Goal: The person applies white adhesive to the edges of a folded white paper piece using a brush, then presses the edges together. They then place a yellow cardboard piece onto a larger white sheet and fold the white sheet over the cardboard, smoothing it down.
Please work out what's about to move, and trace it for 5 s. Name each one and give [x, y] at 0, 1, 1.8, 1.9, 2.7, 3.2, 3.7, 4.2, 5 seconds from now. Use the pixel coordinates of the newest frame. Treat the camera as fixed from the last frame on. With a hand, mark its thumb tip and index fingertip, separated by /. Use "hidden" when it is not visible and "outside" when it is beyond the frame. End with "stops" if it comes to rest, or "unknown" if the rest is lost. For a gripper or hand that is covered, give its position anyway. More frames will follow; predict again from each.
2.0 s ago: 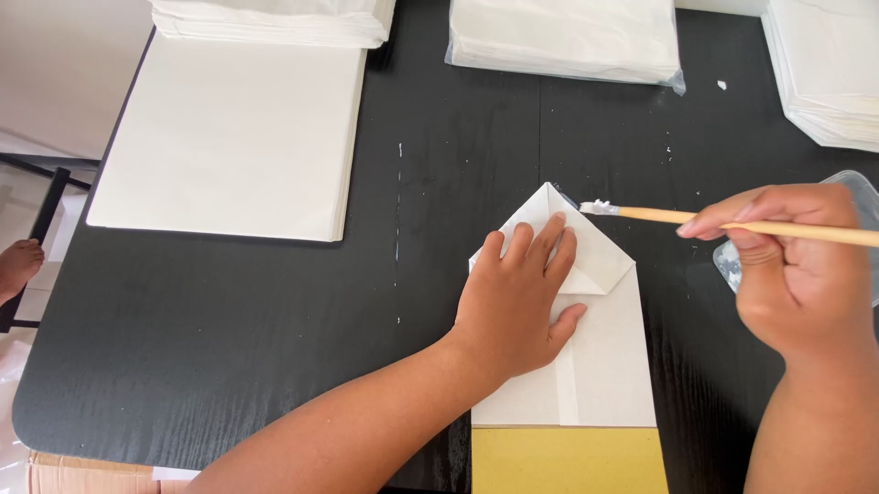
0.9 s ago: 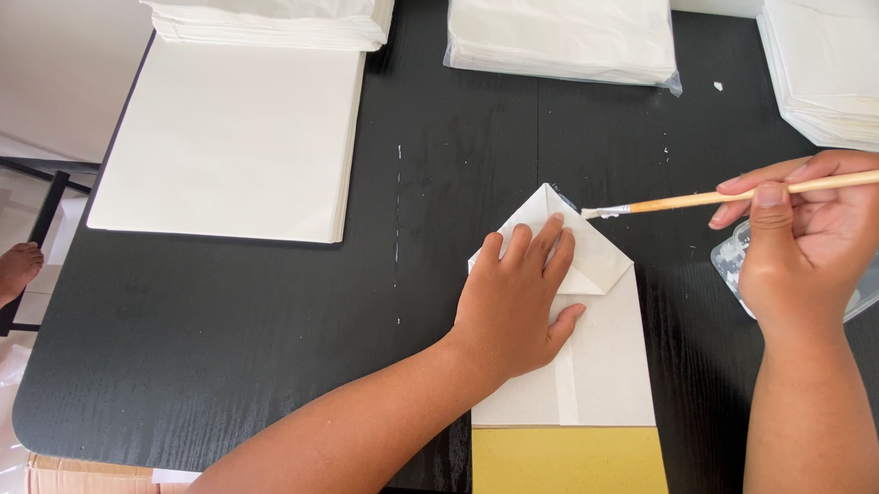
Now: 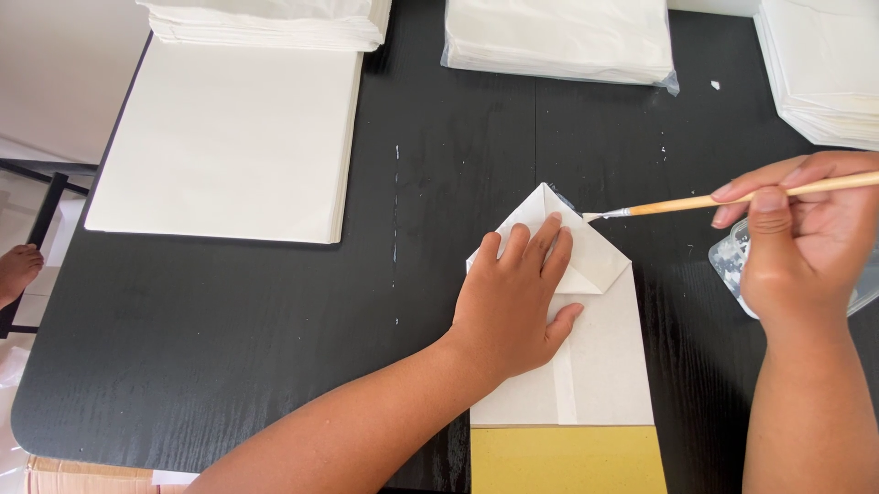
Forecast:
wooden glue brush: [735, 196] [722, 195] [694, 198] [689, 199] [705, 188] [709, 177] [718, 184] [719, 188] [746, 206]
right hand: [766, 181]/[798, 182] [724, 188]/[750, 185] [693, 188]/[724, 189] [681, 190]/[713, 192] [685, 179]/[715, 182] [710, 163]/[740, 168] [730, 169]/[776, 174] [706, 175]/[754, 177] [751, 192]/[804, 190]

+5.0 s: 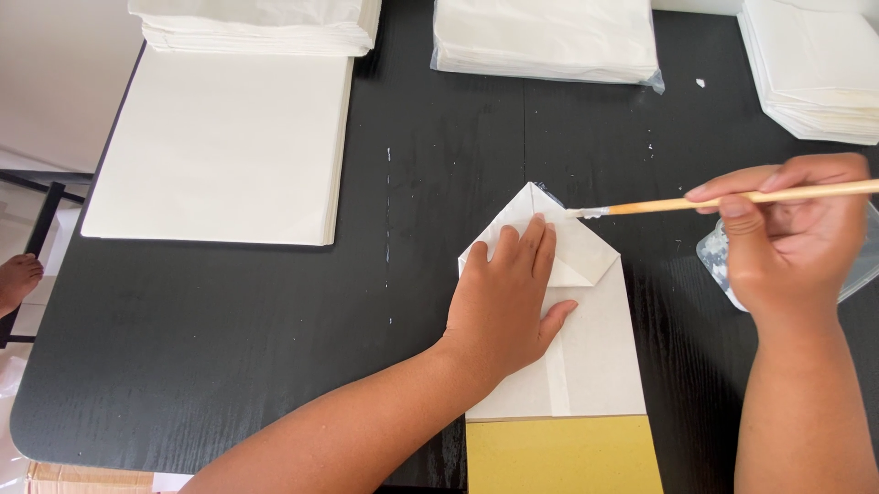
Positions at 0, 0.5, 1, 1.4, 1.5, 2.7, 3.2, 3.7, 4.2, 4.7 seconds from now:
wooden glue brush: [728, 200] [735, 198] [842, 213] outside outside hidden [843, 233] stops
left hand: [572, 304]/[549, 225] [572, 304]/[549, 223] [580, 307]/[557, 229] [530, 233]/[501, 192] [524, 237]/[490, 191] [519, 290]/[518, 215] [522, 289]/[524, 240] stops
right hand: [733, 186]/[783, 183] [711, 186]/[759, 186] unknown

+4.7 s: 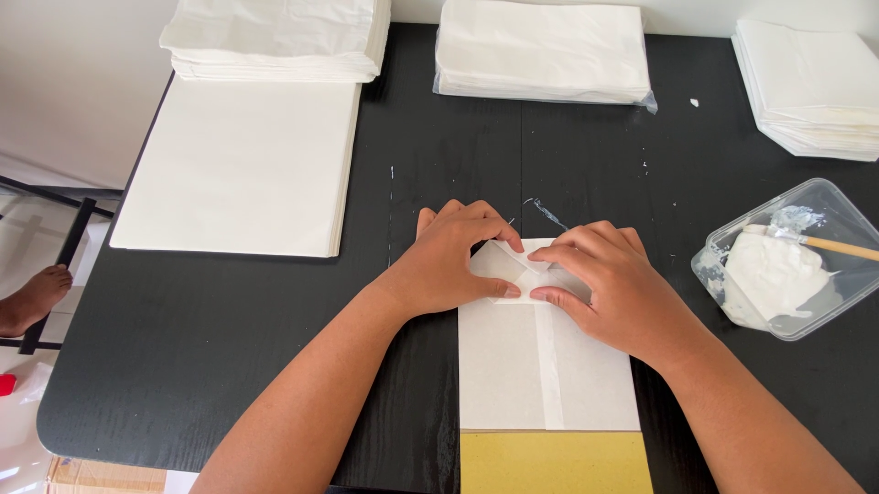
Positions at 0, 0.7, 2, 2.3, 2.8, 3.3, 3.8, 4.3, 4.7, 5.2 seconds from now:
left hand: [517, 297]/[517, 256] [515, 297]/[518, 262] [515, 302]/[515, 266] [504, 285]/[504, 259] [534, 310]/[531, 279] [535, 309]/[528, 281] [533, 308]/[527, 283] [530, 306]/[528, 282] [529, 292]/[530, 279] [517, 256]/[526, 232]
right hand: [539, 295]/[534, 263] [539, 293]/[539, 278] [542, 300]/[543, 295] [542, 303]/[543, 297] [545, 307]/[543, 295] [579, 295]/[557, 268] [598, 276]/[566, 249] [607, 258]/[580, 228] [577, 269]/[565, 248] [546, 289]/[528, 280]

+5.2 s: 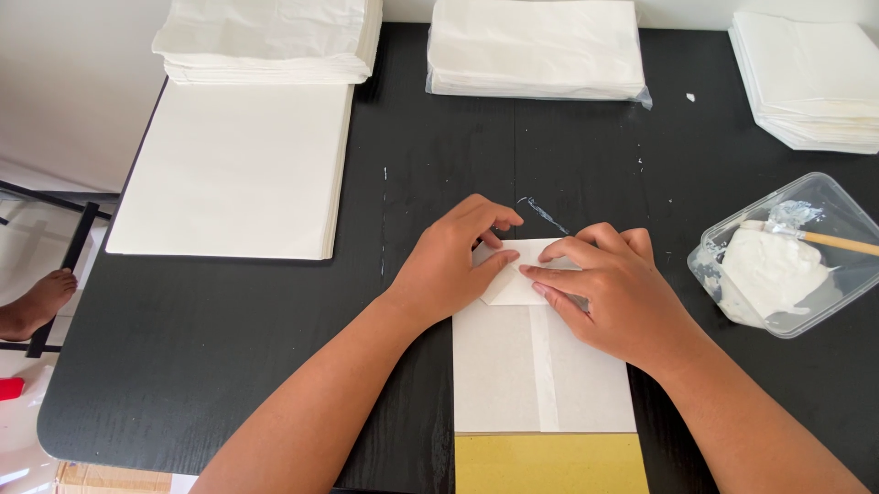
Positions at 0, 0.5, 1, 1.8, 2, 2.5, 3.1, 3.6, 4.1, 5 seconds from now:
left hand: [510, 255]/[519, 230] [498, 236]/[501, 202] [498, 235]/[488, 194] [517, 256]/[525, 222] stops
right hand: [540, 287]/[522, 278] [543, 288]/[506, 272] [543, 293]/[533, 288] [542, 316]/[527, 285] [550, 303]/[542, 281] [563, 299]/[549, 282] [581, 273]/[569, 259] [555, 289]/[535, 240] [575, 262]/[560, 235] [545, 298]/[528, 281]

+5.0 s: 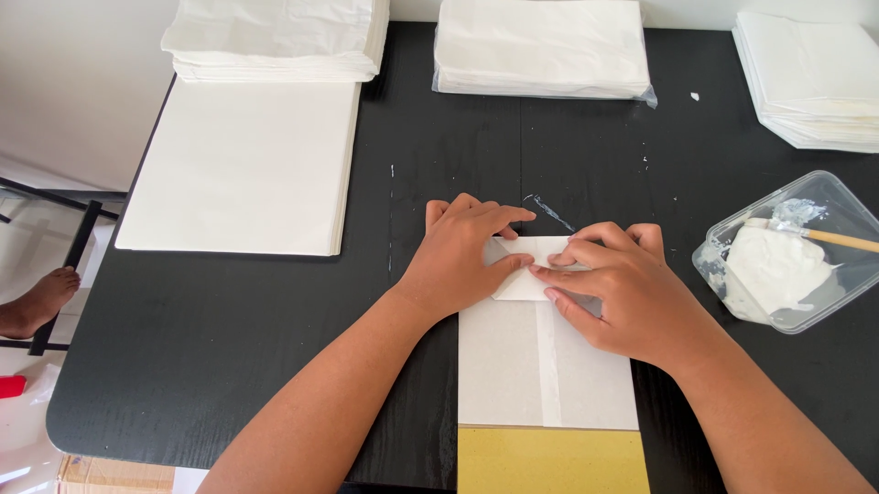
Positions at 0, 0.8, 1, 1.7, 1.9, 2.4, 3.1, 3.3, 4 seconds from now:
left hand: [527, 257]/[534, 220] [501, 224]/[503, 174] [505, 237]/[501, 176] [497, 226]/[474, 161] [516, 241]/[488, 169] [492, 224]/[485, 170] [497, 225]/[496, 176] [507, 237]/[497, 178] [529, 266]/[529, 268]

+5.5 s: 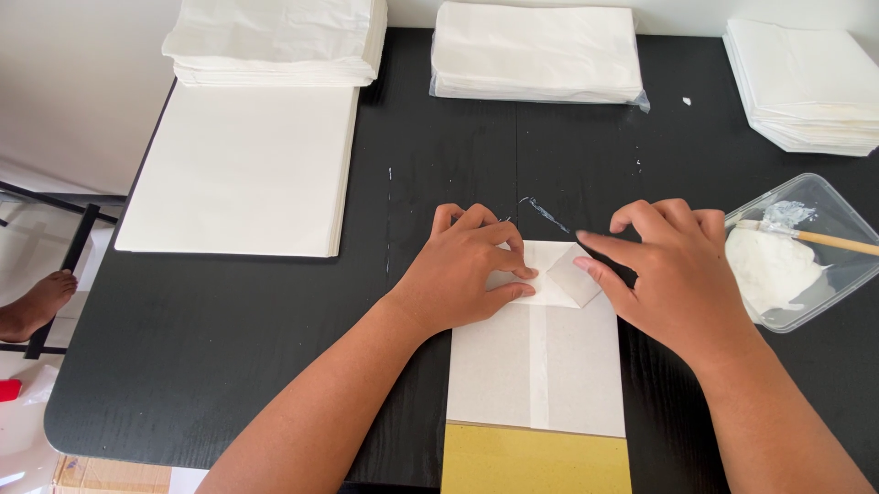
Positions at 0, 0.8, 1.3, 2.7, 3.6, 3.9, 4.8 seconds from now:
folded white paper bag: [536, 336] [538, 335] [538, 336] [562, 337] [693, 146] [666, 130] [625, 130]
yellow cardboard piece: [536, 464] [536, 464] [536, 464] [518, 461] [469, 123] [437, 108] [337, 104]
left hand: [532, 290]/[533, 277] [527, 314]/[533, 267] [531, 295]/[528, 275] [546, 259]/[546, 224] [400, 166]/[427, 147] [364, 163]/[382, 131] [293, 160]/[304, 111]
right hand: [581, 270]/[581, 250] [554, 313]/[555, 261] [550, 305]/[545, 277] [593, 245]/[585, 256] [832, 160]/[804, 175] [783, 159]/[781, 179] [757, 189]/[760, 181]

